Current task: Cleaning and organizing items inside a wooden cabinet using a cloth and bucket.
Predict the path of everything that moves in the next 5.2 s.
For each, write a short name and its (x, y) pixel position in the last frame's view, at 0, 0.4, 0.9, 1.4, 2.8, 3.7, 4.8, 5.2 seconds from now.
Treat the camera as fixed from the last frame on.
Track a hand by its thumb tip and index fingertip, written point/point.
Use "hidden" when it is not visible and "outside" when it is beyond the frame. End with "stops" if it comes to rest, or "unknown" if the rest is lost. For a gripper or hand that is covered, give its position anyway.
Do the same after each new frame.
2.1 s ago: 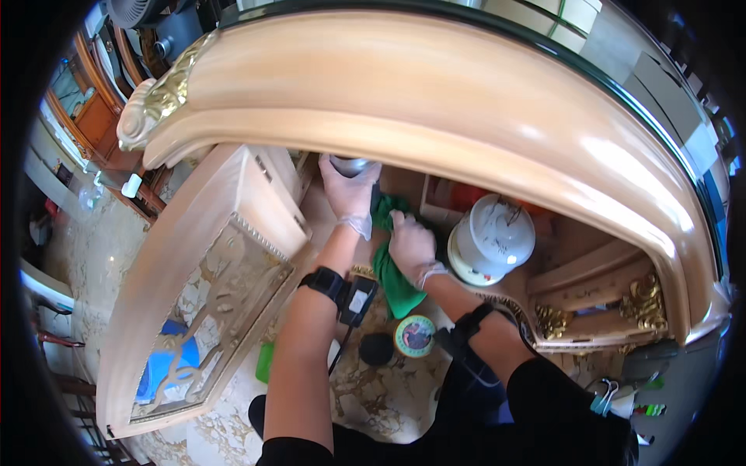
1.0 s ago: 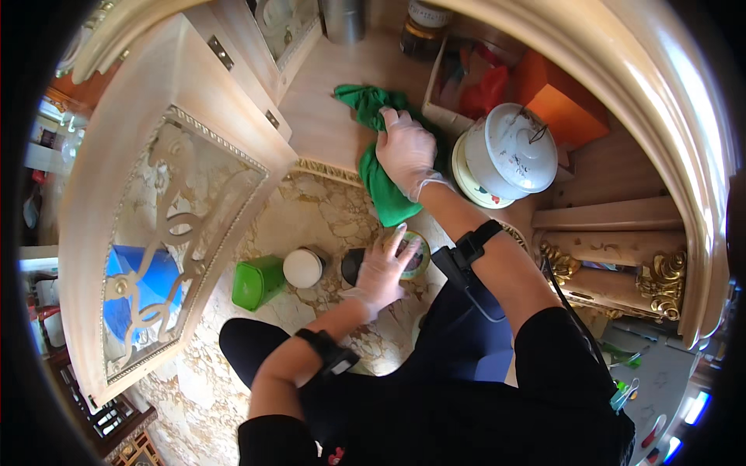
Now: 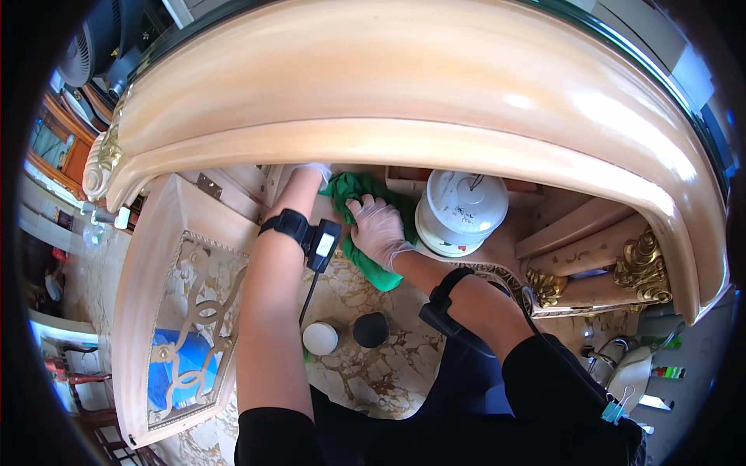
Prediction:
green cloth: (361, 221) (380, 263) (369, 237) (364, 241) (369, 249) (370, 248) (365, 234) (366, 231)
black-lidded jar: (371, 330) (371, 330) (371, 330) (371, 321) (351, 131) hidden hidden hidden
white-lidded jar: (321, 338) (321, 338) (321, 338) (321, 338) (321, 338) (321, 338) (328, 335) (340, 308)
left hand: (339, 132)/(322, 115) (355, 129)/(340, 118) (349, 238)/(344, 225) (381, 338)/(367, 302) (371, 151)/(328, 117) (353, 135)/(318, 105) (331, 354)/(328, 316) (338, 335)/(327, 286)

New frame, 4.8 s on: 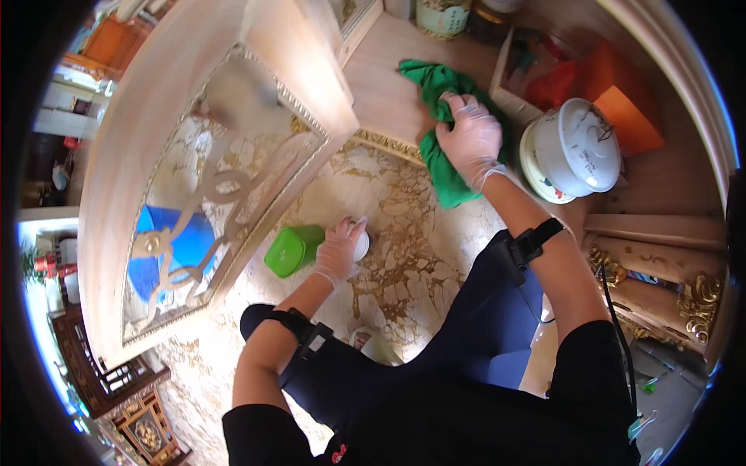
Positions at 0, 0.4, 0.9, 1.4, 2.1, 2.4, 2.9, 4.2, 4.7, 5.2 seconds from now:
green cloth: (443, 140) (447, 136) (441, 127) (443, 124) (448, 123) (447, 132) (447, 150) (449, 147) (449, 147) (445, 125)
gold-lidded jar with pale green label: (443, 16) (443, 16) (443, 16) (443, 16) (443, 16) (443, 16) hidden (443, 0) stops
white-lidded jar: (356, 242) (404, 217) outside hidden hidden hidden hidden hidden hidden hidden
left hand: (353, 265)/(363, 220) (389, 250)/(402, 186) (407, 18)/outside outside outside outside (457, 0)/outside (325, 260)/(317, 237) (296, 274)/(290, 271) (315, 265)/(283, 227)
right hand: (444, 123)/(446, 101) (446, 124)/(449, 101) (440, 125)/(441, 102) (433, 125)/(436, 104) (432, 123)/(439, 108) (435, 125)/(440, 104) (436, 126)/(448, 111) (418, 56)/(456, 37) (431, 26)/(456, 29) (430, 154)/(431, 113)

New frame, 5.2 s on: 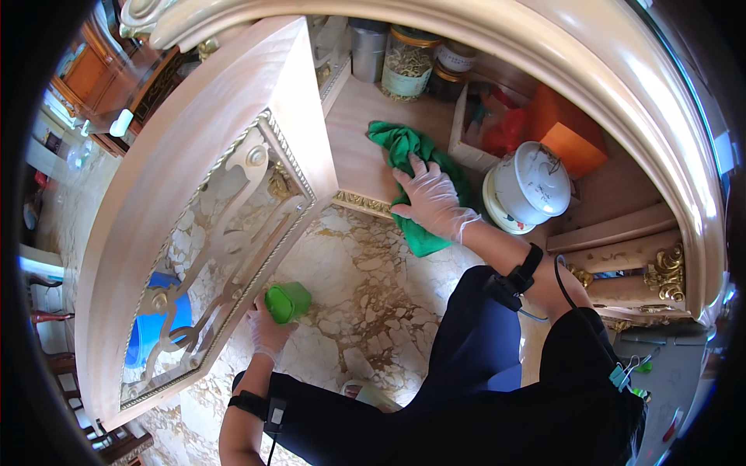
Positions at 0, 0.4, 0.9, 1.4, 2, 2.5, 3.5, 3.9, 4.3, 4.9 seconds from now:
green cloth: (414, 181) (411, 193) (421, 196) (422, 178) (421, 171) (412, 169) (548, 227) (552, 202) (511, 229) (443, 189)
green plastic canister: (287, 302) (299, 307) (376, 262) (403, 107) (367, 112) (374, 87) stops
white lidded ceramic pot: (527, 188) (527, 188) (527, 188) (527, 188) (527, 188) (527, 188) (526, 186) (521, 198) (528, 182) (422, 137)
left hand: (297, 324)/(262, 289) (299, 329)/(279, 295) (362, 296)/(337, 223) (403, 117)/(369, 72) (372, 68)/(351, 49) (482, 184)/(445, 151) (527, 189)/(501, 144) (524, 187)/(506, 157) (528, 189)/(495, 144) (403, 132)/(377, 114)
right hand: (401, 208)/(399, 171) (401, 137)/(401, 120) (411, 166)/(403, 140) (404, 207)/(406, 191) (403, 209)/(403, 192) (404, 207)/(400, 203) (543, 155)/(544, 147) (541, 191)/(541, 174) (524, 216)/(527, 206) (421, 172)/(440, 160)

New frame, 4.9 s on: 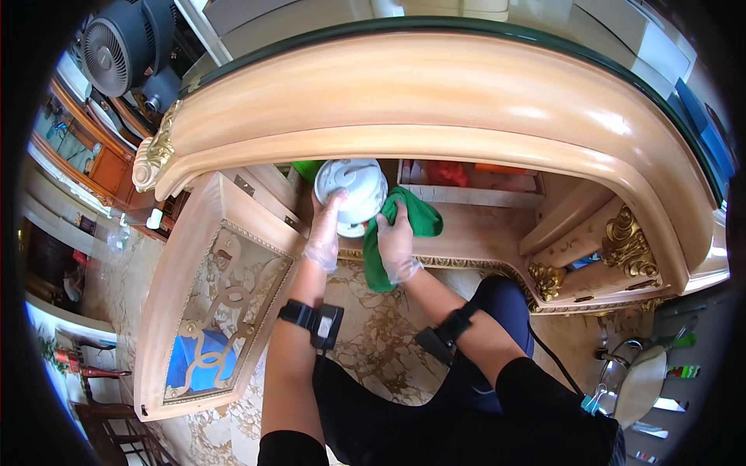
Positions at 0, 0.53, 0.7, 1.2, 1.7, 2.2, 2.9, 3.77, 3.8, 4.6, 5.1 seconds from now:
green cloth: (396, 227) (375, 232) (377, 232) (462, 248) (466, 234) (452, 227) (430, 216) (458, 245) (455, 248) (460, 211) (461, 194)
white lidded ceramic pot: (351, 195) (337, 173) (337, 173) (337, 161) stops
white cardboard tray with orange box and red bag: (469, 183) (469, 183) (469, 183) (469, 183) (469, 183) (461, 173) (479, 166) (466, 157) (465, 157) (476, 156) (484, 156)
left hand: (345, 193)/(331, 180) (349, 180)/(309, 176) (344, 180)/(305, 183) (348, 196)/(316, 194) (373, 212)/(352, 203) (417, 200)/(411, 175) (404, 179)/(392, 171) (406, 141)/(395, 127) (405, 140)/(394, 127) (405, 138)/(394, 130) (412, 136)/(399, 126)
right hand: (378, 217)/(396, 201) (363, 180)/(384, 173) (378, 205)/(377, 192) (464, 248)/(458, 226) (491, 218)/(493, 193) (438, 249)/(447, 222) (395, 245)/(397, 220) (455, 203)/(470, 186) (452, 216)/(468, 193) (450, 229)/(458, 202) (446, 156)/(450, 147)

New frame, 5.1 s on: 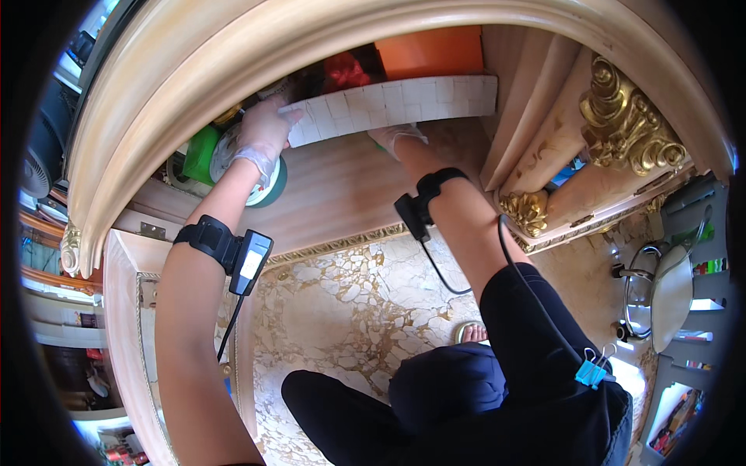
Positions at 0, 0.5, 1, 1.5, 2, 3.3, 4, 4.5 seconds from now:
green cloth: (389, 150) (386, 134) (430, 159) (411, 198) (477, 216) (465, 175) (452, 84) (496, 70)
white cardboard tray with orange box and red bag: (390, 96) (395, 97) (376, 112) (382, 125) (380, 125) (384, 134) stops
left hand: (302, 109)/(288, 104) (303, 109)/(289, 105) (310, 133)/(297, 129) (321, 160)/(311, 155) (317, 160)/(309, 157) (318, 183)/(286, 160) (469, 60)/(461, 30) (497, 93)/(488, 43)
right hand: (361, 116)/(363, 106) (410, 129)/(413, 123) (429, 172)/(440, 166) (419, 230)/(408, 212) (514, 279)/(497, 265) (480, 194)/(475, 185) (620, 259)/(616, 272) (663, 165)/(673, 150)

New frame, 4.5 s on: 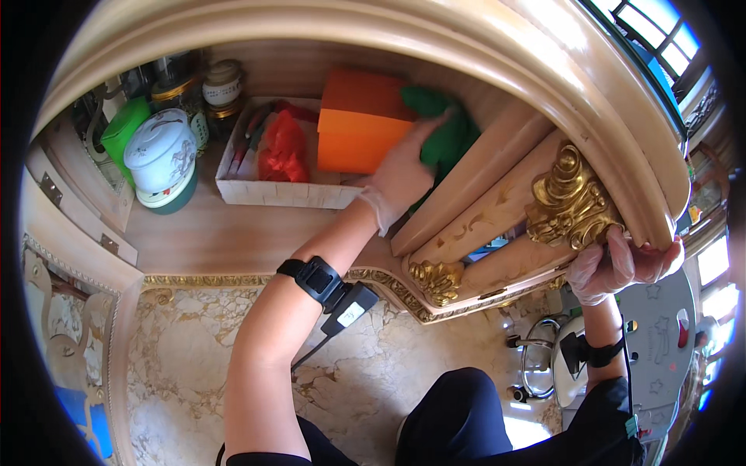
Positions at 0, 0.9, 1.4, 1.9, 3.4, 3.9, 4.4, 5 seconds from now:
green cloth: (445, 137) (392, 160) (342, 323) (382, 266) (241, 309) (337, 300) (357, 291) (342, 288)
left hand: (439, 160)/(448, 111) (409, 179)/(397, 136) (328, 328)/(312, 307) (369, 266)/(326, 272) (215, 298)/(231, 286) (309, 282)/(313, 274) (325, 279)/(318, 274) (317, 280)/(309, 274)
right hand: (599, 241)/(614, 228) (597, 194)/(595, 196) (583, 217)/(595, 212) (605, 204)/(607, 208) (602, 219)/(611, 210) (603, 223)/(609, 216) (622, 234)/(611, 228) (615, 224)/(607, 225)

